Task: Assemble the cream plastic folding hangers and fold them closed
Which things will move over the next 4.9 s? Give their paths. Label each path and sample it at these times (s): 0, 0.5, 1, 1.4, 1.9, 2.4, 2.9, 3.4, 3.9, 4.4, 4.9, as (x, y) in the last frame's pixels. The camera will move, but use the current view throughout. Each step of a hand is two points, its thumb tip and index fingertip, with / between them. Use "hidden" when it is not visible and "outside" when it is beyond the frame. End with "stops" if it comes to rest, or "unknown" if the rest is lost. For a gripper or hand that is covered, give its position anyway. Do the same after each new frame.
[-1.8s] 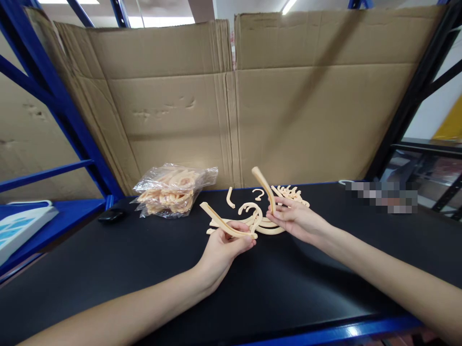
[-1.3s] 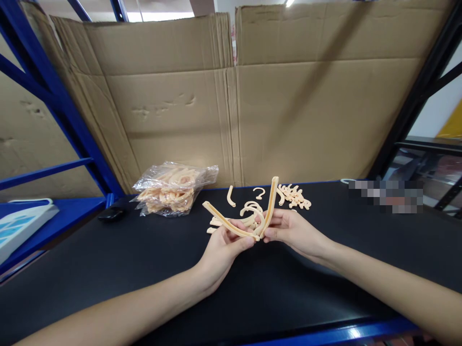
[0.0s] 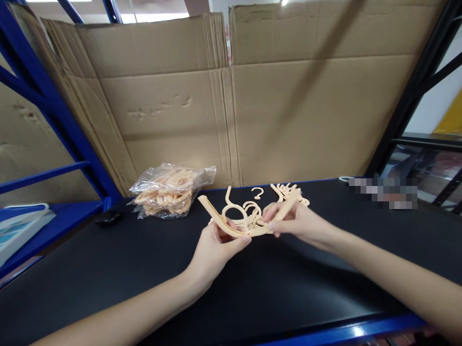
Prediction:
cream hanger arm with hook: (222, 224) (232, 219) (238, 238) (239, 232) stops
cream curved hanger arm: (282, 213) (275, 222) (274, 235) (274, 228) (275, 226) (277, 228) (279, 225) stops
left hand: (253, 238)/(236, 230) (224, 219)/(222, 215) (223, 237)/(223, 240) (225, 231)/(225, 232) (225, 231)/(232, 222) (222, 229)/(233, 221) (225, 229)/(235, 223) (225, 231)/(235, 222) (227, 232)/(236, 224) (225, 224)/(231, 223) (219, 216)/(223, 214)
right hand: (267, 228)/(267, 223) (293, 222)/(292, 220) (291, 230)/(292, 230) (290, 223)/(291, 223) (291, 221)/(289, 216) (294, 224)/(288, 219) (296, 217)/(289, 217) (300, 194)/(297, 198) (303, 199)/(289, 204) (294, 200)/(289, 202) (293, 199)/(288, 202)

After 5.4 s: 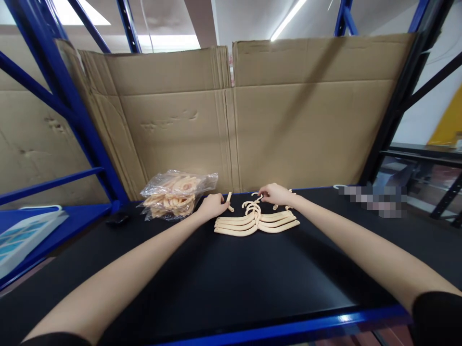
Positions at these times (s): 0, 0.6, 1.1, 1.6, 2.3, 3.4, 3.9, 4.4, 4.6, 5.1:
cream curved hanger arm: (229, 200) (231, 196) (239, 221) (231, 224) (233, 230) (235, 225) (229, 223) stops
cream hanger hook: (258, 195) (259, 185) (260, 211) (266, 202) (258, 210) (263, 213) (253, 210) (247, 208) (249, 208) (252, 213)
cream curved hanger arm: (273, 198) (273, 198) (273, 198) (273, 198) (273, 198) (273, 198) (273, 198) (271, 194) (276, 188) (265, 205)
left hand: (228, 202)/(225, 200) (232, 198)/(230, 195) (248, 227)/(242, 223) (247, 228)/(240, 227) (249, 232)/(246, 231) (253, 232)/(246, 230) (253, 231)/(239, 227) (251, 231)/(237, 226) (251, 230)/(236, 227) (254, 235)/(237, 228)
right hand: (263, 200)/(258, 198) (262, 186)/(260, 187) (264, 211)/(261, 211) (262, 222)/(262, 215) (259, 221)/(257, 225) (254, 226)/(262, 229) (264, 205)/(259, 209) (272, 200)/(269, 203) (281, 183)/(278, 185) (266, 217)/(265, 206)

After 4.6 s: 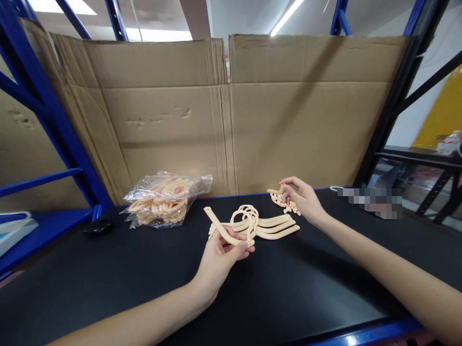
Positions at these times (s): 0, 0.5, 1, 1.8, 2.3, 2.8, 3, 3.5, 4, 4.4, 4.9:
cream hanger arm with hook: (237, 239) (237, 239) (237, 239) (237, 239) (237, 239) (237, 239) (237, 239) (237, 239) (237, 239) (242, 234) (239, 217)
cream curved hanger arm: (278, 235) (278, 235) (278, 235) (278, 235) (278, 235) (278, 235) (278, 235) (278, 235) (278, 235) (263, 231) hidden
cream curved hanger arm: (224, 234) (225, 234) (227, 233) (230, 236) (226, 236) (220, 235) (216, 231) (235, 239) (238, 249) (242, 242) (239, 221)
cream hanger hook: (248, 217) (251, 223) (256, 230) (256, 231) (255, 232) (254, 222) (241, 208) (255, 211) (254, 216) (249, 211) (245, 199)
cream curved hanger arm: (276, 192) (265, 211) (263, 213) (264, 219) (263, 222) (266, 215) (275, 222) (278, 234) (278, 241) (262, 237) hidden
cream folding hanger: (256, 226) (256, 226) (256, 226) (256, 226) (256, 226) (256, 226) (256, 226) (256, 226) (256, 226) (252, 220) (248, 209)
cream folding hanger: (256, 220) (256, 220) (256, 220) (256, 220) (256, 220) (256, 220) (256, 220) (256, 220) (256, 220) (251, 216) (248, 205)
left hand: (250, 241)/(233, 237) (254, 246)/(235, 239) (257, 248)/(237, 239) (261, 250)/(240, 242) (258, 249)/(238, 242) (257, 244)/(234, 243) (245, 234)/(229, 235) (223, 238)/(223, 234) (223, 247)/(227, 242) (246, 243)/(239, 222) (242, 222)/(235, 207)
right hand: (282, 187)/(278, 189) (266, 226)/(264, 213) (258, 246)/(253, 226) (258, 245)/(254, 237) (254, 252)/(257, 244) (254, 245)/(258, 237) (268, 230)/(271, 224) (290, 230)/(288, 225) (287, 240)/(279, 229) (255, 239)/(257, 215) (250, 219)/(252, 203)

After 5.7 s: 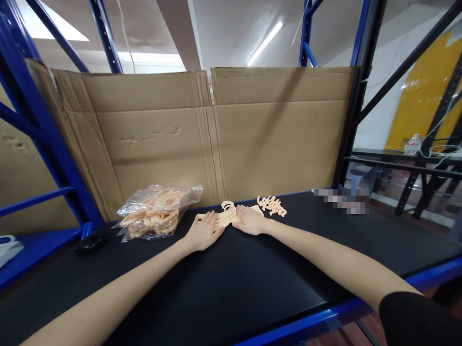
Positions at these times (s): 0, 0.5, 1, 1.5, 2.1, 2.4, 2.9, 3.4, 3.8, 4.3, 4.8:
cream hanger arm with hook: (223, 224) (228, 220) (218, 215) stops
cream hanger hook: (230, 207) (235, 205) (234, 204) (234, 204) (234, 204) (234, 204) (234, 204) (233, 202) (233, 200) (228, 189) (226, 194)
left hand: (224, 226)/(218, 215) (230, 224)/(226, 213) (219, 231)/(223, 218) (210, 231)/(212, 239) (212, 230)/(216, 225) (213, 230)/(217, 222) (212, 229)/(216, 225) (213, 228)/(216, 231) (210, 226)/(212, 227) (209, 224)/(206, 227) (211, 226)/(215, 223)
right hand: (232, 224)/(235, 209) (238, 221)/(241, 207) (246, 212)/(243, 203) (254, 235)/(252, 241) (274, 204)/(272, 207) (281, 200)/(275, 200) (280, 203)/(273, 206) (281, 192)/(278, 194) (284, 184)/(282, 185) (268, 205)/(272, 201) (269, 205)/(268, 208)

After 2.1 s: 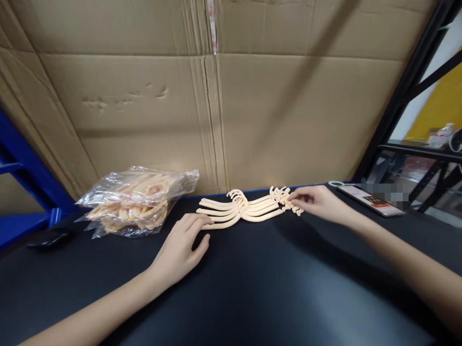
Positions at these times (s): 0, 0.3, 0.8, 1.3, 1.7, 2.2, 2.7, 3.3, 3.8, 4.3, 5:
cream curved hanger arm: (222, 225) (222, 225) (222, 225) (221, 229) (220, 226) (214, 224) (214, 225) (214, 227) (214, 228) (215, 227) (206, 215)
cream hanger hook: (238, 197) (238, 197) (238, 197) (237, 196) (237, 193) (231, 179) (229, 185) (232, 193) (233, 194) (234, 183) (228, 186)
cream curved hanger arm: (262, 218) (262, 218) (262, 218) (263, 221) (261, 219) (263, 214) (262, 217) (263, 223) (262, 223) (263, 221) (259, 204)
small cream hanger end hook: hidden hidden hidden (296, 188) (301, 184) (297, 193) (299, 197) (292, 205) (291, 205) (295, 201) (302, 202)
left hand: (207, 235)/(214, 228) (209, 234)/(215, 222) (207, 232)/(214, 225) (209, 231)/(213, 234) (205, 229)/(207, 231) (203, 228)/(199, 232) (206, 231)/(212, 225) (206, 233)/(212, 227) (206, 233)/(212, 229) (205, 232)/(211, 227) (190, 219)/(192, 222)
right hand: (293, 203)/(289, 206) (299, 197)/(291, 196) (297, 199)/(287, 202) (301, 187)/(295, 188) (311, 178)/(306, 178) (291, 209)/(293, 200) (291, 206)/(288, 210) (286, 213)/(289, 217) (285, 215)/(290, 217) (284, 215)/(290, 216) (303, 199)/(299, 196)

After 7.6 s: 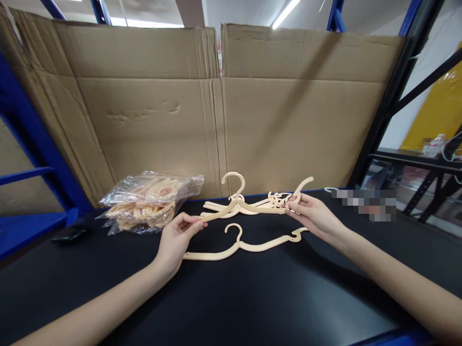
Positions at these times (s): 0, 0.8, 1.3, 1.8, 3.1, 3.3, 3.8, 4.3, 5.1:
cream hanger arm with hook: (214, 216) (219, 218) (220, 218) (218, 215) (217, 263) (218, 257) (218, 252) stops
cream curved hanger arm: (264, 210) (263, 217) (266, 214) (264, 209) (267, 253) (265, 249) (265, 244) stops
small cream hanger end hook: (299, 190) (292, 202) (298, 198) (299, 196) (301, 240) (299, 236) (296, 233) stops
left hand: (206, 222)/(197, 225) (206, 224)/(196, 227) (206, 224)/(197, 227) (203, 226)/(206, 223) (192, 257)/(190, 268) (193, 250)/(190, 261) (196, 246)/(193, 254) (196, 240)/(197, 240) (207, 220)/(211, 216)
right hand: (289, 204)/(292, 202) (283, 214)/(286, 215) (286, 212)/(290, 212) (286, 205)/(284, 203) (304, 238)/(305, 236) (302, 235)/(303, 234) (299, 232)/(299, 230) (295, 216)/(295, 216) (293, 206)/(289, 207)

